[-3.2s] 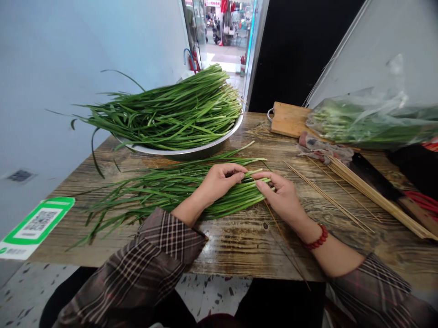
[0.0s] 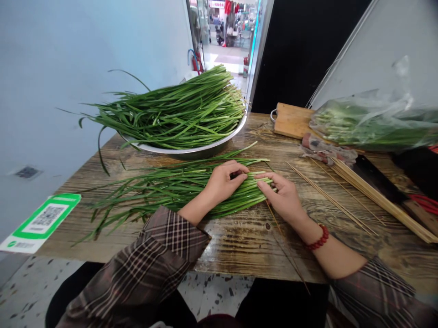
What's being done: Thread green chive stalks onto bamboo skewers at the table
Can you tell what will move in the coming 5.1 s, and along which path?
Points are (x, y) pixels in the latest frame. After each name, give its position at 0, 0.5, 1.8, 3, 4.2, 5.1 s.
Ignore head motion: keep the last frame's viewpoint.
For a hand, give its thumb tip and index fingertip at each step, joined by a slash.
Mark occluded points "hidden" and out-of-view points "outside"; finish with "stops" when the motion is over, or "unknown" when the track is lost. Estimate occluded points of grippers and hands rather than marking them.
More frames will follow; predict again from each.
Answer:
bunch of green chive stalks: (225, 202) (225, 203) (226, 203) (216, 196) (228, 213) (225, 208)
left hand: (247, 175)/(250, 176) (247, 177)/(251, 177) (247, 178)/(251, 178) (246, 167)/(242, 170) (262, 189)/(252, 195) (243, 189)/(242, 185)
right hand: (259, 183)/(254, 180) (258, 183)/(254, 180) (259, 180)/(261, 169) (262, 186)/(258, 191) (262, 181)/(259, 180) (259, 187)/(260, 192)

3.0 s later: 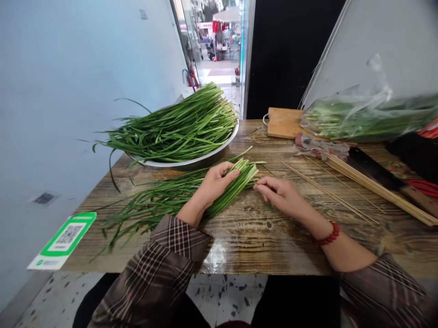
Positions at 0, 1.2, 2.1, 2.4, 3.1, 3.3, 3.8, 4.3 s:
bunch of green chive stalks: (218, 200) (230, 216) (228, 212) (227, 211) (230, 221) (229, 222) (225, 210) (226, 213)
thin bamboo skewer: hidden (288, 234) (285, 236) (283, 233) (288, 246) (289, 246) (283, 231) (283, 230)
left hand: (242, 172)/(240, 175) (259, 190)/(251, 197) (244, 192)/(242, 188) (239, 181)/(238, 182) (241, 186)/(241, 184) (246, 200)/(244, 190) (242, 179)/(240, 181) (247, 181)/(250, 180)
right hand: (258, 187)/(257, 193) (258, 182)/(256, 182) (257, 188)/(259, 194) (257, 185)/(257, 189) (254, 206)/(252, 206) (254, 207)/(252, 207) (259, 187)/(256, 186) (258, 189)/(251, 182)

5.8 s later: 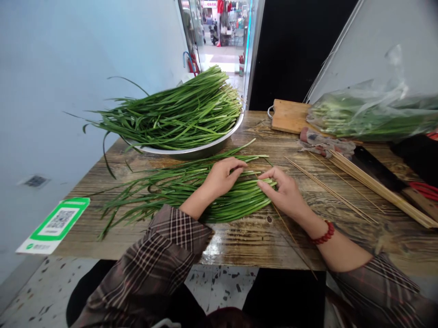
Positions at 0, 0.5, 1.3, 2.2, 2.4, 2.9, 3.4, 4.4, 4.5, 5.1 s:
left hand: (244, 170)/(249, 171) (241, 177)/(241, 178) (236, 170)/(241, 170) (246, 173)/(250, 171) (245, 173)/(250, 171) (247, 177)/(248, 177) (241, 173)/(245, 173) (246, 172)/(249, 171) stops
right hand: (260, 182)/(261, 181) (259, 184)/(259, 183) (259, 181)/(254, 176) (259, 181)/(252, 174) (259, 182)/(252, 174) (259, 182)/(256, 167) (259, 184)/(259, 181) (258, 182)/(252, 175) stops

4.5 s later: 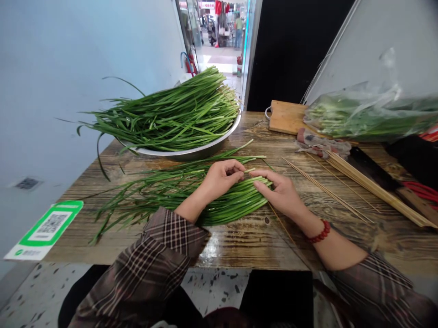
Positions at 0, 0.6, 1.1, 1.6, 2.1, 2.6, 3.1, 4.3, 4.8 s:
left hand: (245, 175)/(246, 174) (248, 174)/(247, 174) (248, 172)/(247, 172) (249, 175)/(248, 175) (250, 177)/(249, 177) (245, 174)/(249, 173) (237, 166)/(238, 164) (242, 174)/(246, 173) (243, 174)/(246, 175)

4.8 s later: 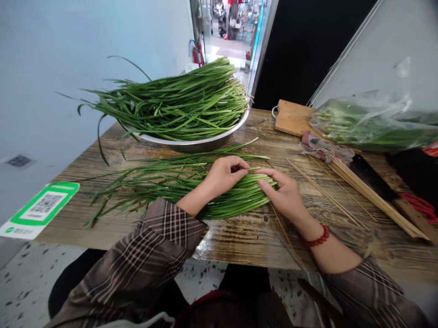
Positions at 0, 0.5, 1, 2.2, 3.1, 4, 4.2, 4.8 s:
left hand: (246, 171)/(249, 172) (248, 172)/(249, 173) (249, 172)/(250, 173) (250, 175)/(253, 180) (245, 160)/(243, 161) (241, 169)/(245, 169) (243, 170)/(250, 170) (246, 170)/(250, 170)

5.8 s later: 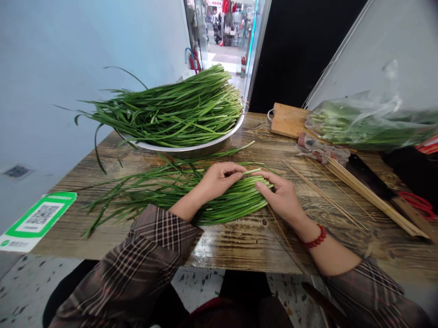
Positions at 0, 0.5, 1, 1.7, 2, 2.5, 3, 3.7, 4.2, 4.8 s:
left hand: (244, 175)/(249, 175) (244, 176)/(250, 176) (239, 168)/(245, 166) (230, 167)/(237, 165) (240, 171)/(245, 169) (241, 170)/(245, 171) (244, 171)/(247, 174) stops
right hand: (257, 184)/(251, 177) (256, 183)/(256, 166) (256, 184)/(257, 176) stops

